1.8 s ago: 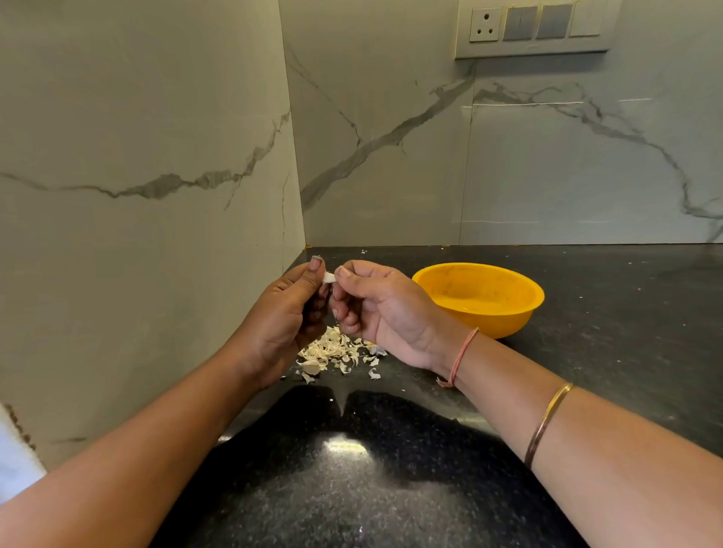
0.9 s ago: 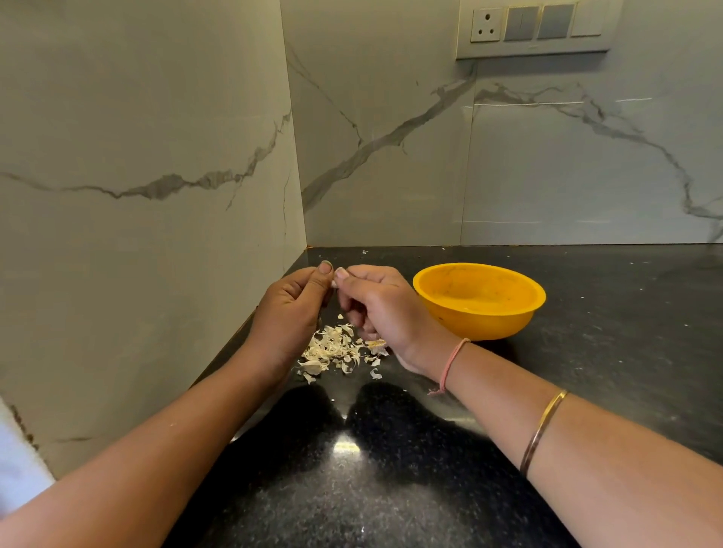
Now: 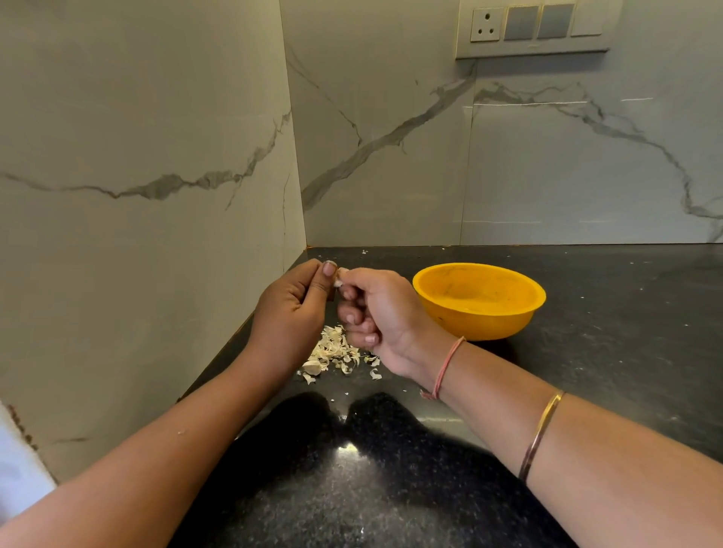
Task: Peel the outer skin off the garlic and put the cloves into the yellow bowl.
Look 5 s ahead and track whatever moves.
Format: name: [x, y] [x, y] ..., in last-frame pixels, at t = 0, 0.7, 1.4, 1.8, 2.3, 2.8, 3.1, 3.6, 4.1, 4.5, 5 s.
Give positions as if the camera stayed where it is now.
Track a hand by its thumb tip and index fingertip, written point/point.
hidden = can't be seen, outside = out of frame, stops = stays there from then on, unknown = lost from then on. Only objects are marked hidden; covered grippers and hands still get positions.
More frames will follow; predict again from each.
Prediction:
small white garlic clove: [338, 282] [323, 284] [334, 275] [333, 277] [330, 282] [332, 284] [332, 282] [331, 286] stops
left hand: [326, 263]/[339, 294] [317, 262]/[317, 297] [320, 265]/[330, 276] [329, 272]/[316, 259] [330, 281]/[305, 267] [324, 284]/[313, 271] [321, 280]/[330, 280] [329, 282]/[336, 287] [324, 279]/[331, 282] [327, 285]/[331, 291] [328, 286]/[333, 294]
right hand: [339, 276]/[352, 298] [332, 290]/[331, 297] [337, 282]/[340, 269] [334, 287]/[327, 268] [331, 291]/[323, 277] [333, 294]/[320, 272] [331, 292]/[325, 275] [331, 295]/[330, 284] [334, 292]/[330, 281] [337, 300]/[334, 293] [331, 298]/[324, 276]

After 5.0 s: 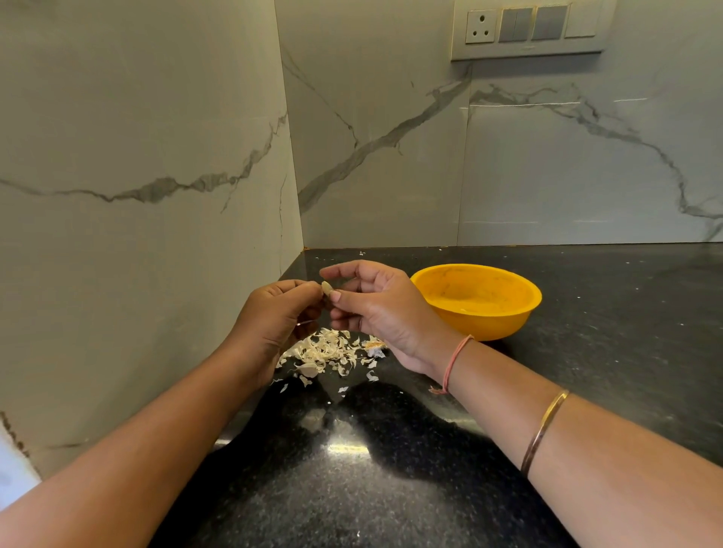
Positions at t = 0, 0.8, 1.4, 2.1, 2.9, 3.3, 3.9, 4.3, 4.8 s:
small white garlic clove: [328, 289] [331, 289] [339, 279] [337, 287] [320, 284] [334, 276] [330, 283] [331, 280] [335, 274]
left hand: [324, 288]/[329, 296] [325, 286]/[330, 291] [332, 277]/[334, 283] [331, 280]/[331, 294] [322, 284]/[301, 299] [323, 286]/[334, 276] [327, 286]/[331, 283] [322, 280]/[328, 282] [320, 267]/[327, 284]
right hand: [327, 300]/[320, 278] [331, 299]/[321, 279] [338, 278]/[341, 284] [340, 277]/[341, 304] [331, 277]/[335, 287] [337, 280]/[341, 280] [331, 289]/[337, 292] [335, 284]/[329, 298] [339, 280]/[332, 297]

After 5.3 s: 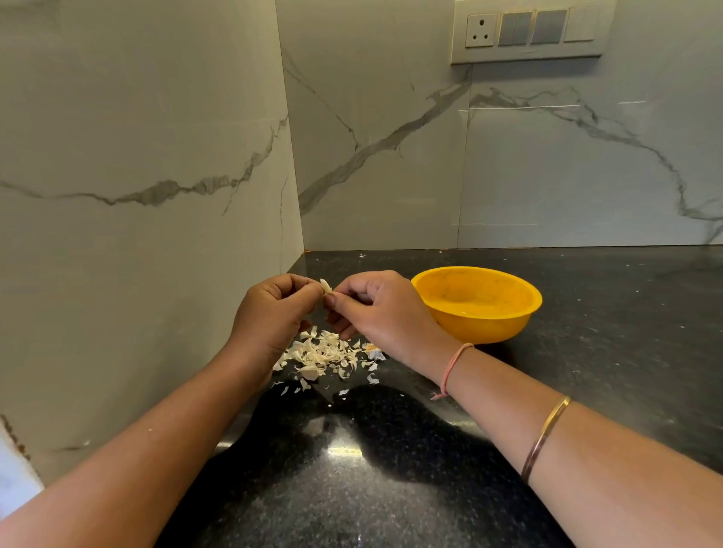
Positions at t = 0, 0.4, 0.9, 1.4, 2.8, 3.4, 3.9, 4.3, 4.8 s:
small white garlic clove: [327, 287] [333, 280] [333, 287] [333, 296] [336, 288] [340, 290] [346, 294] [350, 296] [346, 284]
left hand: [321, 285]/[327, 291] [318, 269]/[316, 295] [325, 282]/[333, 283] [326, 290]/[333, 291] [324, 285]/[319, 287] [334, 289]/[329, 280] [341, 303]/[349, 291] [344, 304]/[347, 299] [313, 289]/[327, 287]
right hand: [328, 297]/[324, 308] [336, 287]/[329, 307] [332, 293]/[334, 312] [340, 298]/[337, 299] [340, 295]/[337, 287] [340, 294]/[339, 282] [348, 293]/[343, 289] [351, 296]/[345, 294] [348, 283]/[348, 277]

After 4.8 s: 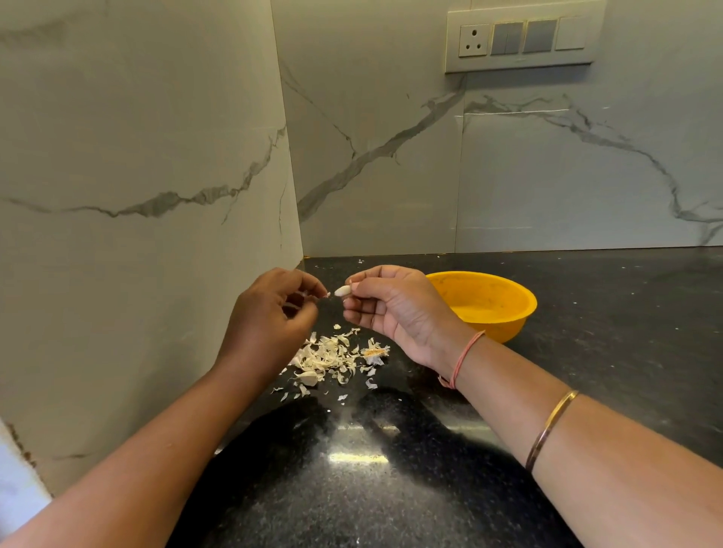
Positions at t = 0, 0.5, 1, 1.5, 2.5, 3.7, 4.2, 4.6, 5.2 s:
small white garlic clove: [343, 290] [347, 300] [346, 296] [345, 292] [337, 298] [335, 297] [339, 300] [330, 296] [335, 295]
left hand: [312, 296]/[325, 294] [341, 310]/[347, 297] [337, 315]/[352, 303] [316, 303]/[320, 297] [341, 303]/[331, 271] [320, 289]/[325, 296] [329, 298]/[330, 298] [321, 296]/[321, 288] [325, 297]/[328, 286]
right hand: [346, 290]/[346, 284] [344, 297]/[342, 294] [342, 301]/[346, 301] [348, 291]/[346, 286] [335, 302]/[341, 295] [337, 302]/[337, 292] [343, 308]/[342, 287] [344, 301]/[339, 306] [333, 310]/[336, 307]

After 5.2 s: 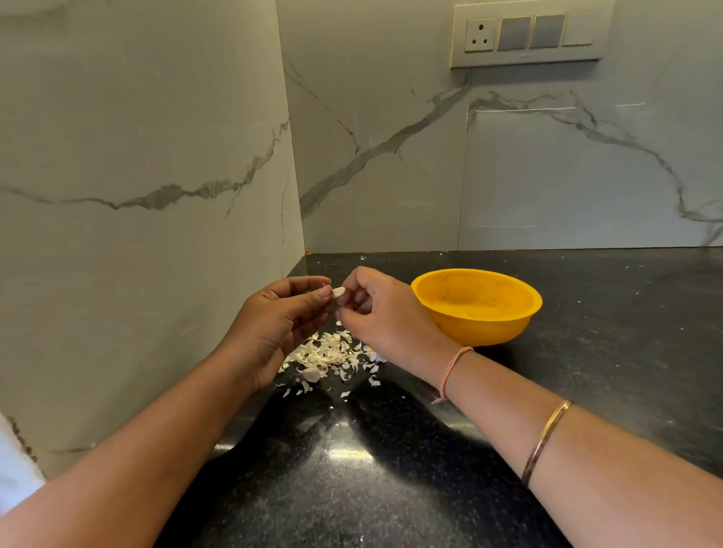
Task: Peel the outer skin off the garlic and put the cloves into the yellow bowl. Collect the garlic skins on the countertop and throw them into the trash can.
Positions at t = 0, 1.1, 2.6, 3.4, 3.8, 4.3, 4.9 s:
pile of papery garlic skins: [333, 358] [333, 358] [330, 356] [324, 358] [317, 356] [315, 352] [293, 356]
left hand: [328, 293]/[331, 282] [334, 299]/[332, 291] [319, 360]/[319, 347] [324, 345]/[319, 337] [317, 352]/[318, 342] [292, 311]/[296, 307] [289, 311]/[294, 307]
right hand: [336, 306]/[339, 303] [335, 296]/[333, 295] [342, 352]/[347, 333] [363, 310]/[345, 310] [322, 346]/[325, 338] [343, 308]/[332, 312] [305, 353]/[284, 355]

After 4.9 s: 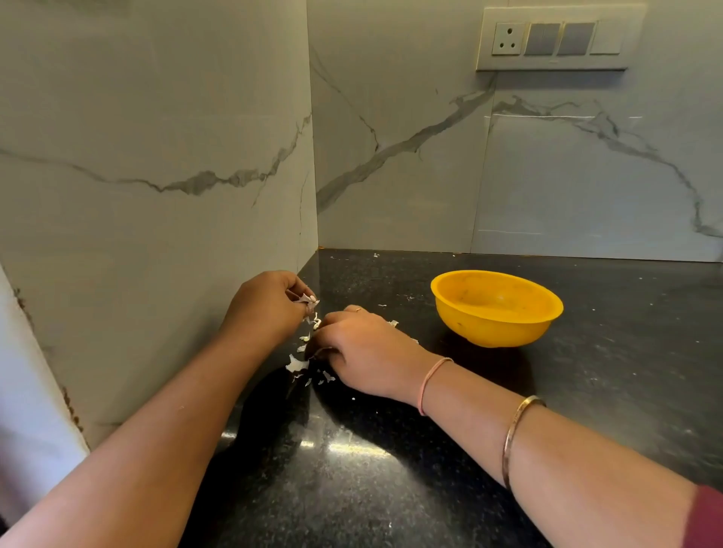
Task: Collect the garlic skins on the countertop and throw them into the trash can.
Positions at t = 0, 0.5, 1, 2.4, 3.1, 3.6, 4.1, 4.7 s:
pile of papery garlic skins: [315, 347] [344, 345] [348, 348] [345, 353] [349, 353] [351, 353] [344, 355] [344, 356]
left hand: [310, 303]/[316, 299] [316, 306]/[317, 304] [316, 323]/[336, 322] [328, 291]/[325, 300] [287, 259]/[315, 282] [317, 262]/[344, 297] [272, 246]/[300, 268] [310, 264]/[331, 307]
right hand: [326, 344]/[304, 346] [364, 293]/[355, 298] [368, 313]/[356, 291] [361, 322]/[372, 315] [355, 305]/[356, 303] [358, 298]/[356, 315] [339, 308]/[338, 296] [363, 287]/[354, 304]

